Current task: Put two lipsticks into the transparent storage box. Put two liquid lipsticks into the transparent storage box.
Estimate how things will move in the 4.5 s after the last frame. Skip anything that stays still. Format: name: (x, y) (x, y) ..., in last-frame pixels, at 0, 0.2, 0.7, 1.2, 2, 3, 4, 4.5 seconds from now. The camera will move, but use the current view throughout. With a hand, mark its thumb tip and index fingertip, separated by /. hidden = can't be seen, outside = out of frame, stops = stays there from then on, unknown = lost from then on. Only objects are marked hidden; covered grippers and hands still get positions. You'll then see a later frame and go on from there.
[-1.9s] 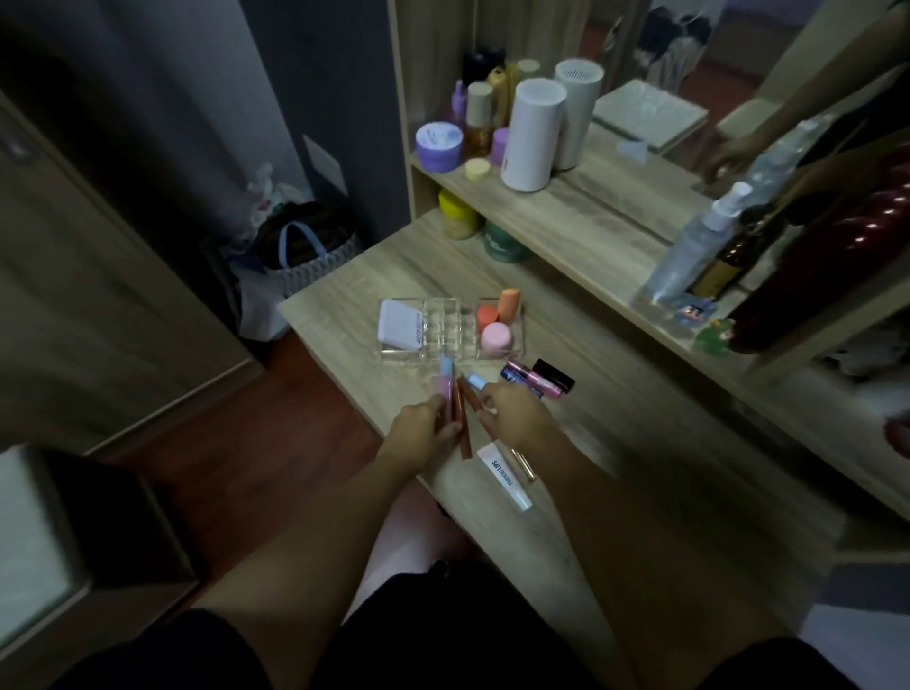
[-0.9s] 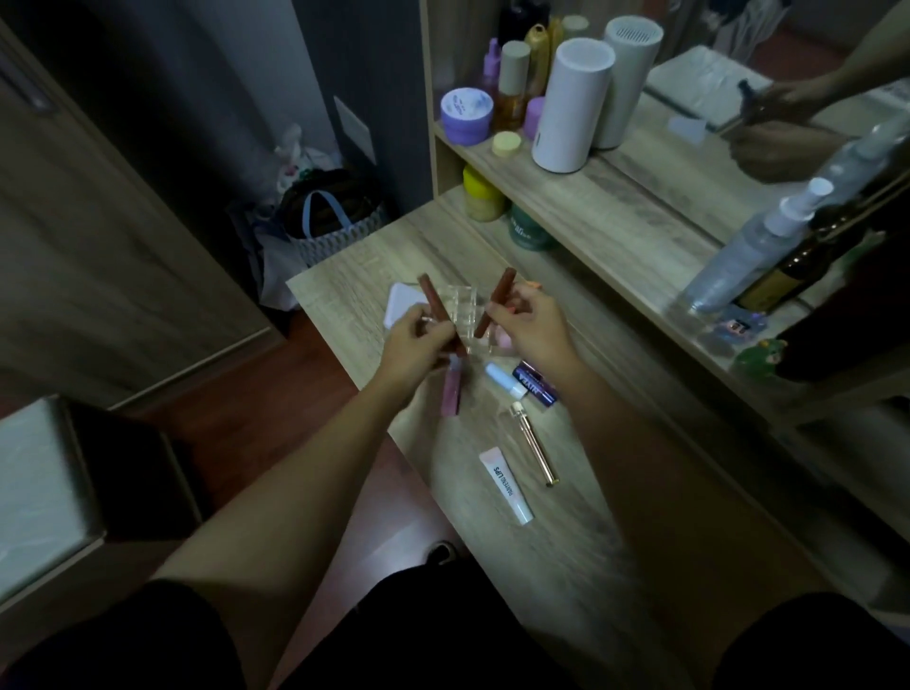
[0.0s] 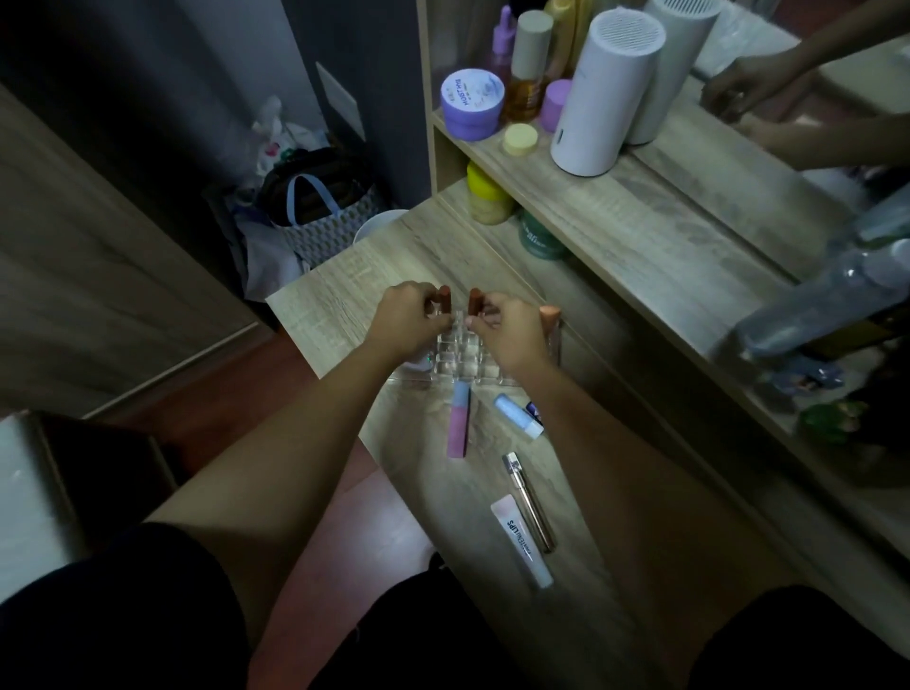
pink liquid lipstick with blue cap: (459, 420) (459, 420) (459, 420) (459, 420) (455, 390) (435, 336) (447, 339) (450, 346)
gold liquid lipstick with silver top: (529, 502) (529, 502) (529, 502) (529, 502) (534, 402) (501, 303) (497, 316) (497, 316)
left hand: (449, 317)/(438, 307) (455, 305)/(447, 295) (452, 317)/(445, 298) (448, 370)/(441, 361) (449, 390)/(451, 373) (442, 343)/(442, 332) (448, 348)/(433, 334) (517, 436)/(519, 420)
right hand: (467, 320)/(475, 303) (470, 316)/(474, 294) (476, 329)/(480, 304) (518, 376)/(518, 361) (524, 378)/(528, 372) (509, 300)/(508, 271) (527, 344)/(535, 305) (589, 428)/(576, 411)

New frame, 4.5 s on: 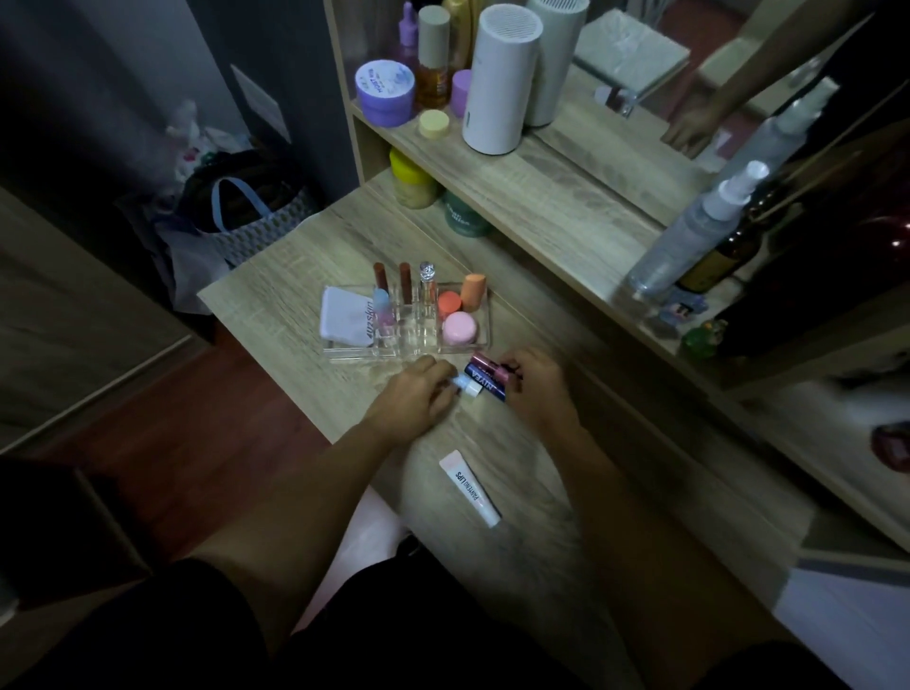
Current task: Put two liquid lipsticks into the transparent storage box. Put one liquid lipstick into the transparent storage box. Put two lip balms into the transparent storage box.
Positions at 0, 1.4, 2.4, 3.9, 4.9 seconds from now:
white squeeze tube of lip gloss: (469, 488) (441, 418) (398, 303) stops
shiny pink liquid lipstick: (492, 368) (472, 378) (445, 299) (428, 303) (428, 303)
light blue lip balm: (466, 384) (466, 384) (466, 384) (466, 384) (377, 332)
dark blue lip balm: (486, 381) (486, 381) (486, 381) (486, 381) (441, 335)
left hand: (457, 393)/(458, 380) (426, 421)/(433, 401) (389, 290)/(390, 283) (410, 337)/(410, 329) (387, 343)/(373, 322)
right hand: (521, 380)/(508, 368) (489, 381)/(488, 367) (445, 307)/(445, 292) (487, 339)/(482, 325) (432, 347)/(439, 327)

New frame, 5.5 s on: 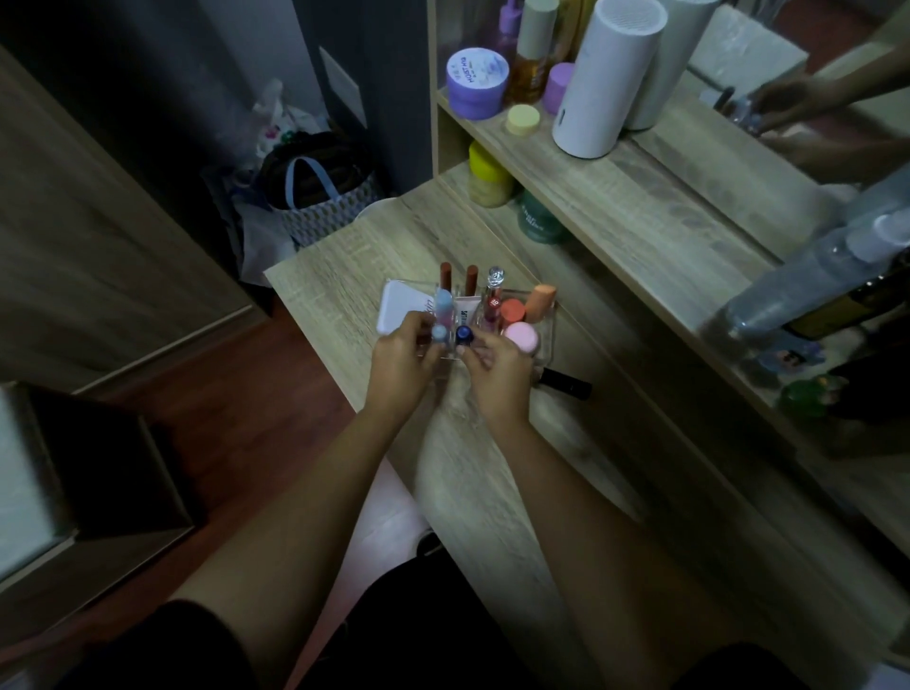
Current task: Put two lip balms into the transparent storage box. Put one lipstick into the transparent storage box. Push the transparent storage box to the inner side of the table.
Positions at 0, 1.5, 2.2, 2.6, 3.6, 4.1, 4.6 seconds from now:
black lipstick: (566, 384) (522, 342) (494, 335) (486, 340) (491, 352) stops
transparent storage box: (466, 323) (466, 323) (466, 323) (466, 323) (464, 326) (465, 325) (504, 364)
left hand: (437, 340)/(432, 321) (476, 430)/(468, 392) (476, 431)/(468, 390) (477, 430)/(469, 389) (403, 343)/(376, 313) (402, 345)/(396, 304) (433, 378)/(431, 330)
right hand: (463, 352)/(466, 326) (511, 354)/(527, 331) (493, 353)/(496, 328) (489, 352)/(492, 329) (494, 382)/(561, 322) (510, 370)/(557, 310) (543, 412)/(603, 359)

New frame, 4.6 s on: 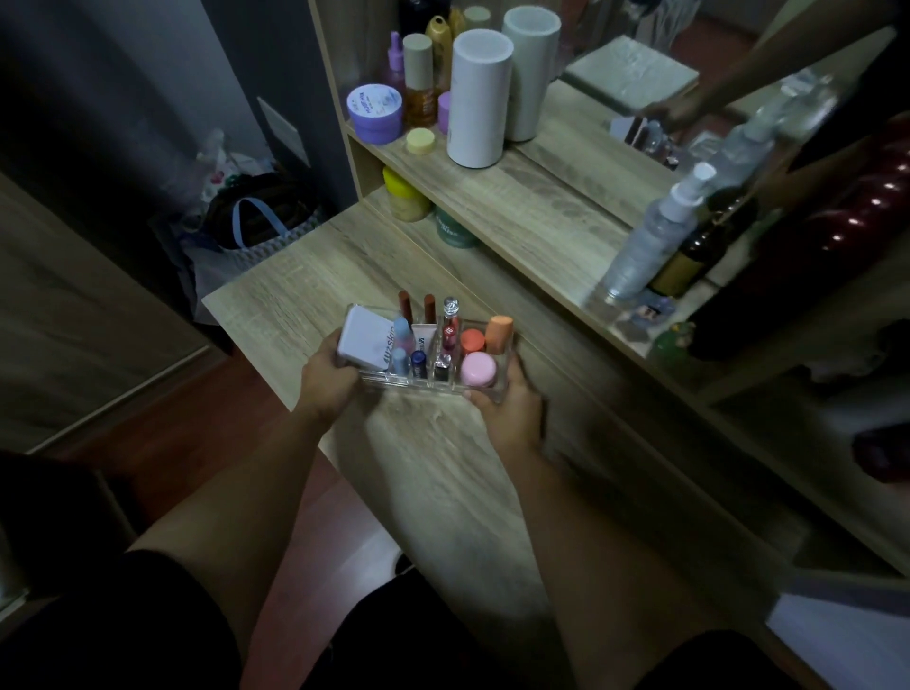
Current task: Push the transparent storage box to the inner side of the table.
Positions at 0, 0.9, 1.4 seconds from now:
transparent storage box: (424, 353) (586, 484) (613, 471)
left hand: (359, 373)/(357, 332) (519, 470)/(514, 421) (553, 447)/(550, 403)
right hand: (467, 393)/(515, 340) (606, 543)/(684, 508) (623, 534)/(693, 510)

